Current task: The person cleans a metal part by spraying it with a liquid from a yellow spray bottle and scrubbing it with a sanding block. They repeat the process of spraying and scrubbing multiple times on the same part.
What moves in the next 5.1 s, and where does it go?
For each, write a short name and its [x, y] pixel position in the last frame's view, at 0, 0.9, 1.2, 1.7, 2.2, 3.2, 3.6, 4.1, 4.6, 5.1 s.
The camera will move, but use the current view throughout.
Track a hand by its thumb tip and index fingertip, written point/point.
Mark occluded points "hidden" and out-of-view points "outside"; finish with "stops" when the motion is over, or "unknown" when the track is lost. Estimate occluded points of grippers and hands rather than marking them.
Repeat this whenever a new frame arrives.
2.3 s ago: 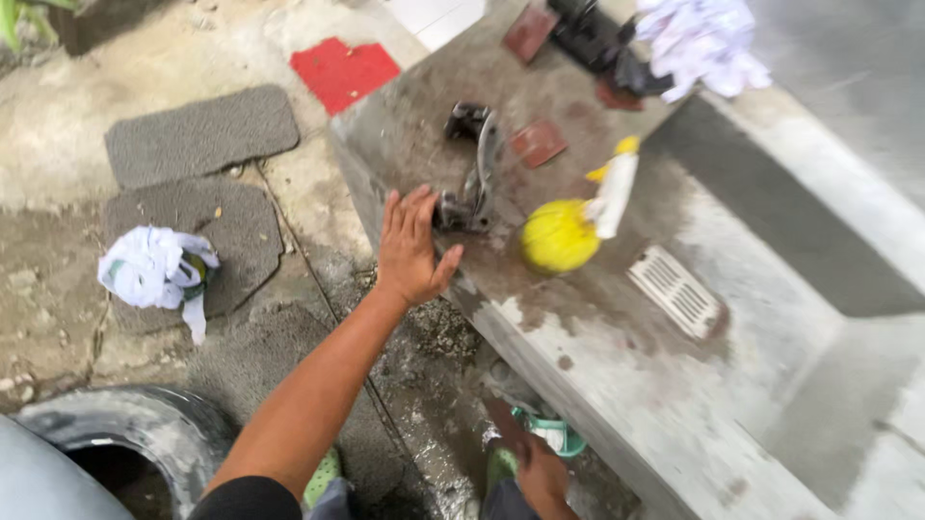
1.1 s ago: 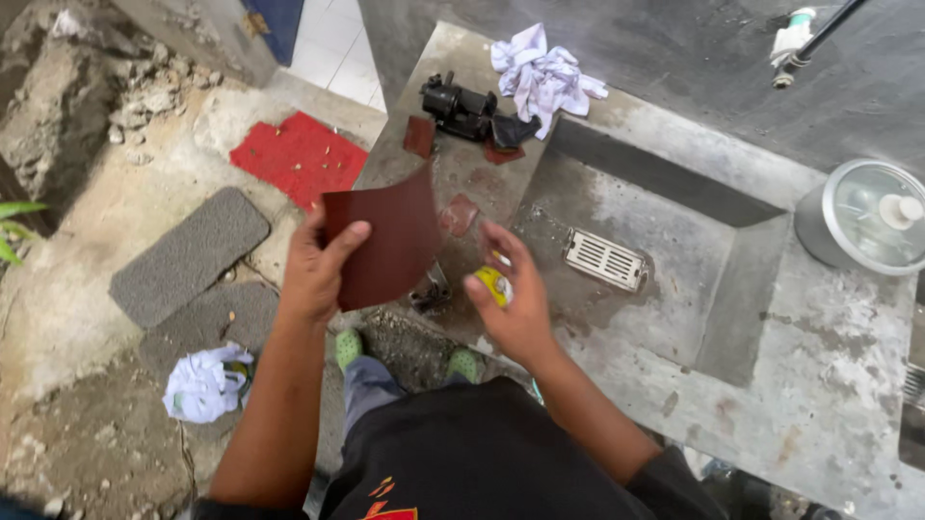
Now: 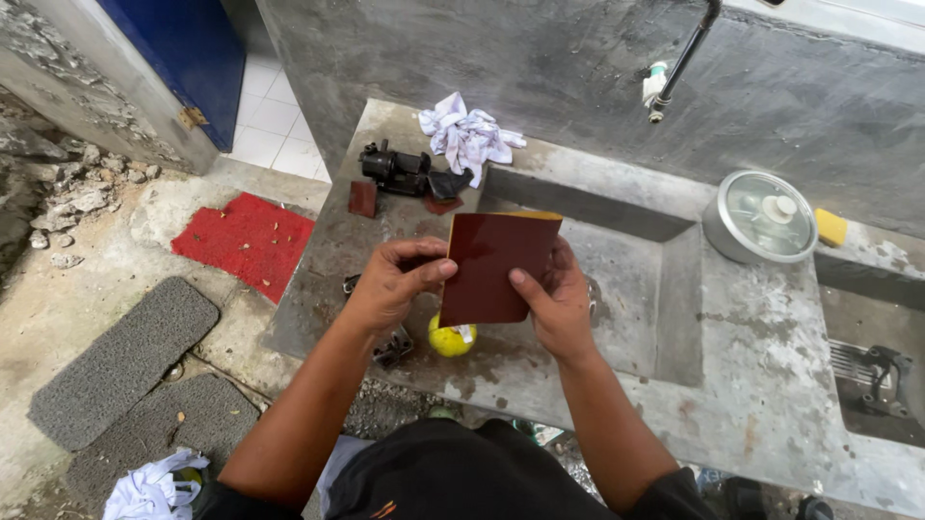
large red-brown sandpaper sheet: [496, 269] [510, 255] [504, 273] [504, 287] [490, 279] [455, 276] [454, 272] [450, 263] [448, 256] [451, 253]
left hand: [449, 266]/[453, 254] [464, 249]/[464, 246] [463, 262]/[462, 257] [465, 272]/[461, 273] [451, 269]/[447, 270] [416, 267]/[411, 267] [411, 267]/[408, 266] [406, 265]/[404, 262] stops
right hand: [518, 274]/[532, 233] [538, 258]/[553, 227] [561, 249]/[557, 246] [570, 244]/[568, 245] [540, 253]/[545, 255] [501, 290]/[507, 283] [496, 292]/[506, 288] [496, 291]/[504, 290] [488, 294]/[499, 292] [490, 299]/[499, 290]

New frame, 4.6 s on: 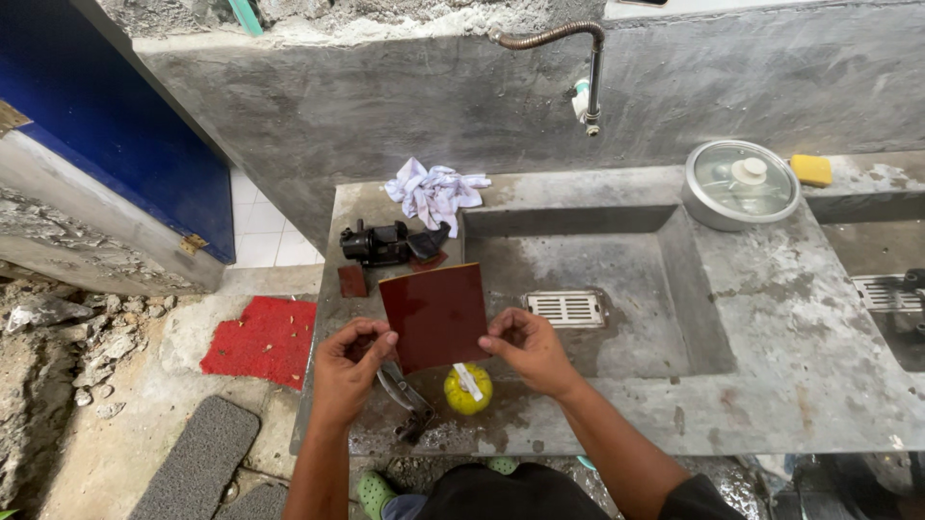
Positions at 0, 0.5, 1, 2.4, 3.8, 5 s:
large red-brown sandpaper sheet: [435, 318] [437, 314] [440, 319] [439, 287] [420, 255] [436, 308]
left hand: [390, 338]/[387, 333] [392, 341]/[389, 335] [395, 342]/[391, 338] [390, 304]/[388, 301] [408, 281]/[401, 249] [406, 314]/[398, 309]
right hand: [484, 343]/[494, 338] [486, 347]/[493, 337] [488, 338]/[493, 321] [487, 256]/[497, 250] [445, 258]/[448, 249] [468, 290]/[474, 278]

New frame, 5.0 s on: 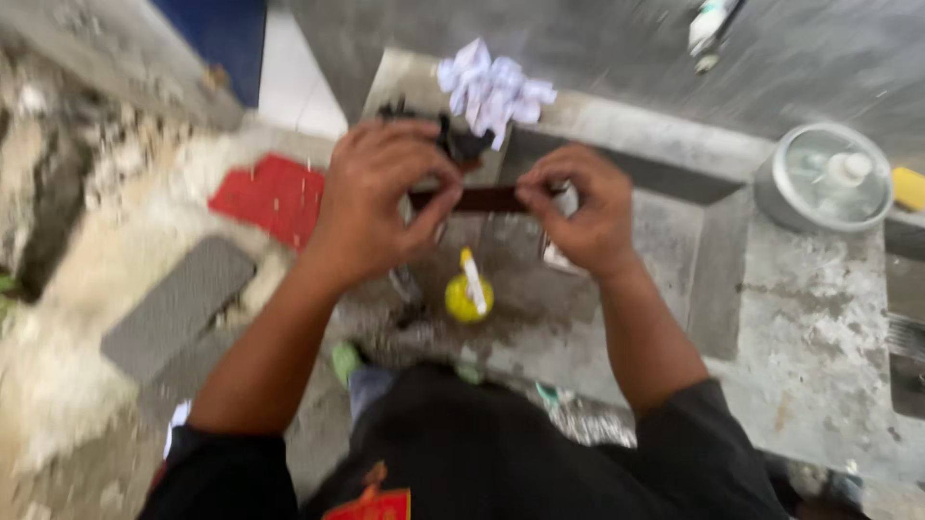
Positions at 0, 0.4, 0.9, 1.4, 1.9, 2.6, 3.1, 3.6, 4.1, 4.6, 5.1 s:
large red-brown sandpaper sheet: [484, 199] [465, 225] [465, 224] [455, 213] [456, 215] [455, 245] [459, 215] [448, 192] [486, 223] [472, 231] [465, 266]
left hand: [452, 195]/[446, 186] [428, 227]/[424, 213] [416, 208]/[410, 198] [401, 192]/[398, 188] [401, 195]/[388, 197] [432, 234]/[484, 200] [467, 255]/[442, 138] [458, 249]/[407, 119] [453, 228]/[429, 123] [456, 195]/[454, 180] [459, 209]/[448, 204]
right hand: [521, 192]/[534, 180] [514, 212]/[529, 207] [522, 208]/[539, 199] [525, 204]/[541, 200] [532, 174]/[551, 174] [476, 186]/[484, 172] [477, 204]/[475, 162] [480, 205]/[477, 148] [484, 208]/[481, 188] [490, 198]/[484, 177] [482, 211]/[487, 196]

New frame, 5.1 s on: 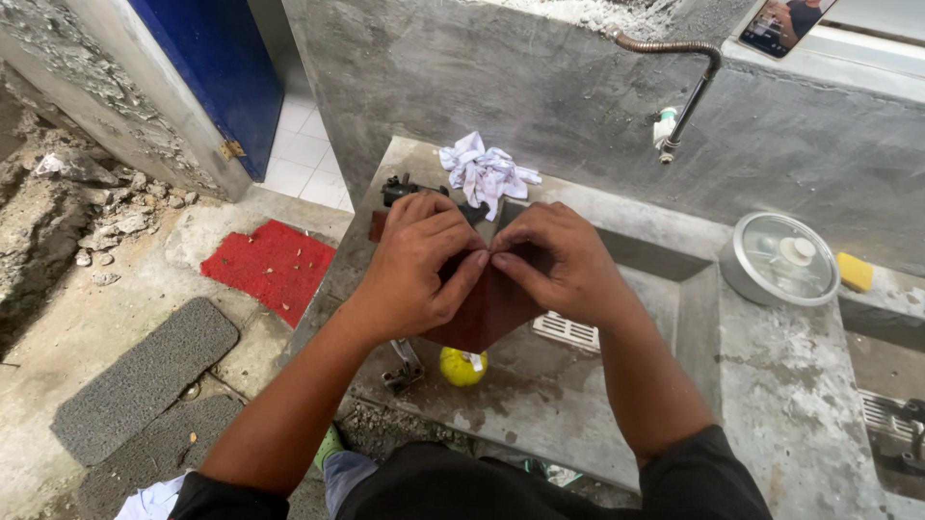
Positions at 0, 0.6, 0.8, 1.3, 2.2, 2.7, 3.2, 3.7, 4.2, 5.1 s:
large red-brown sandpaper sheet: [484, 309] [484, 329] [488, 321] [494, 334] [479, 260] [463, 224] [618, 229] [489, 179] [499, 186] [499, 186]
large red-brown sandpaper sheet: hidden hidden hidden hidden hidden hidden [282, 238] [270, 331] [364, 259] [470, 189]
left hand: [482, 257]/[472, 253] [483, 257]/[471, 256] [481, 247]/[463, 251] [480, 253]/[463, 260] [356, 201]/[367, 196] [378, 232]/[397, 229] [247, 261]/[262, 245] [242, 347]/[254, 338] [349, 276]/[345, 267] [416, 183]/[396, 163]
right hand: [499, 262]/[505, 248] [501, 280]/[505, 255] [508, 276]/[518, 268] [509, 284]/[514, 275] [533, 251]/[529, 230] [533, 209]/[528, 196] [644, 237]/[638, 230] [496, 192]/[491, 197] [504, 273]/[499, 271] [568, 375]/[564, 371]

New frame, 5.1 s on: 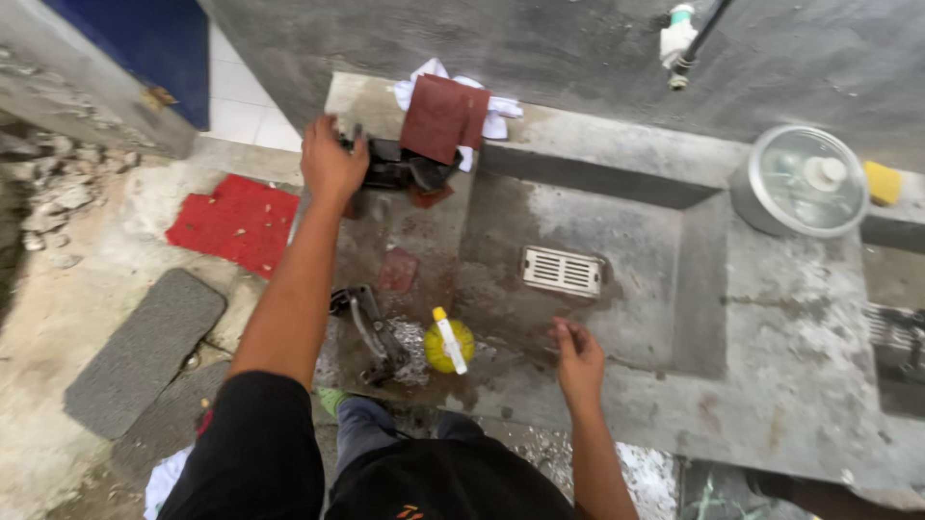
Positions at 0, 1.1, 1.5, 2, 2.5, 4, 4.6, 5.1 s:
yellow spray bottle: [448, 345] [448, 345] [459, 333] [476, 335] [433, 346] [437, 344] [442, 350] [446, 359]
dark curved metal bracket: [370, 329] [370, 329] [370, 329] [370, 329] [364, 332] [382, 277] [377, 284] [378, 288]
small folded sandpaper piece: hidden [459, 290] [534, 388] [516, 402] [516, 402] hidden hidden hidden
left hand: [364, 131]/[334, 107] [436, 302]/[424, 265] [486, 333]/[464, 308] [495, 307]/[486, 285] [359, 294]/[365, 297] [382, 262]/[379, 255] [372, 257]/[355, 255] [368, 252]/[365, 242]
right hand: [563, 329]/[558, 323] [470, 283]/[475, 269] [532, 392]/[535, 372] [488, 326]/[491, 280] [425, 333]/[426, 308] [418, 310]/[419, 279] [420, 313]/[422, 284] [418, 316]/[419, 287]

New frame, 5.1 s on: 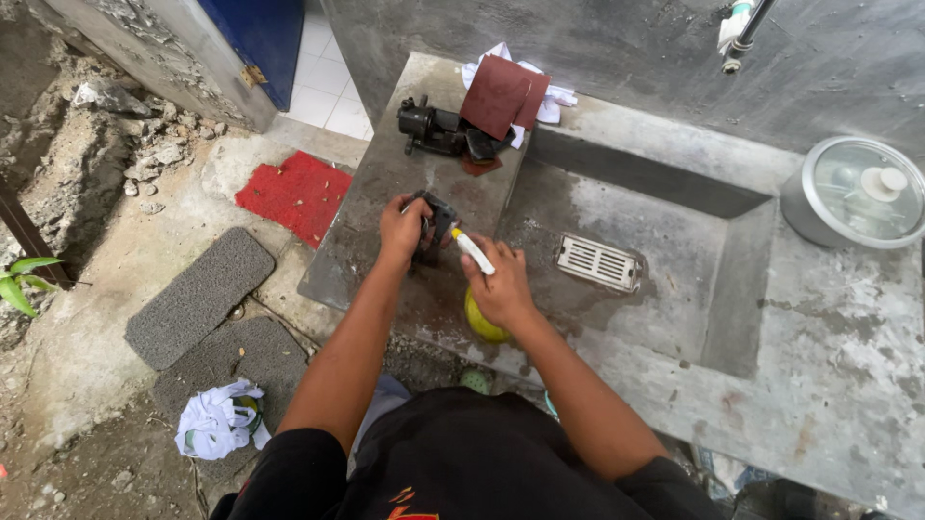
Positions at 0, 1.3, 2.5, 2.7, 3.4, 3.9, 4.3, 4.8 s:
yellow spray bottle: [484, 300] [468, 316] [463, 322] [462, 324] [461, 325] [455, 296] [448, 296] [479, 286]
dark curved metal bracket: [432, 224] [386, 224] [379, 232] [379, 235] [394, 235] [392, 231] [394, 235] [416, 234]
left hand: [426, 201]/[424, 194] [364, 181]/[376, 184] [370, 190]/[381, 189] [373, 194]/[381, 194] [397, 195]/[401, 196] [395, 184]/[409, 189] [395, 173]/[404, 176] [428, 184]/[424, 186]
right hand: [464, 257]/[468, 233] [432, 272]/[436, 250] [420, 284]/[426, 260] [419, 287]/[424, 260] [419, 292]/[425, 272] [427, 245]/[427, 227] [420, 255]/[422, 233] [456, 235]/[456, 227]

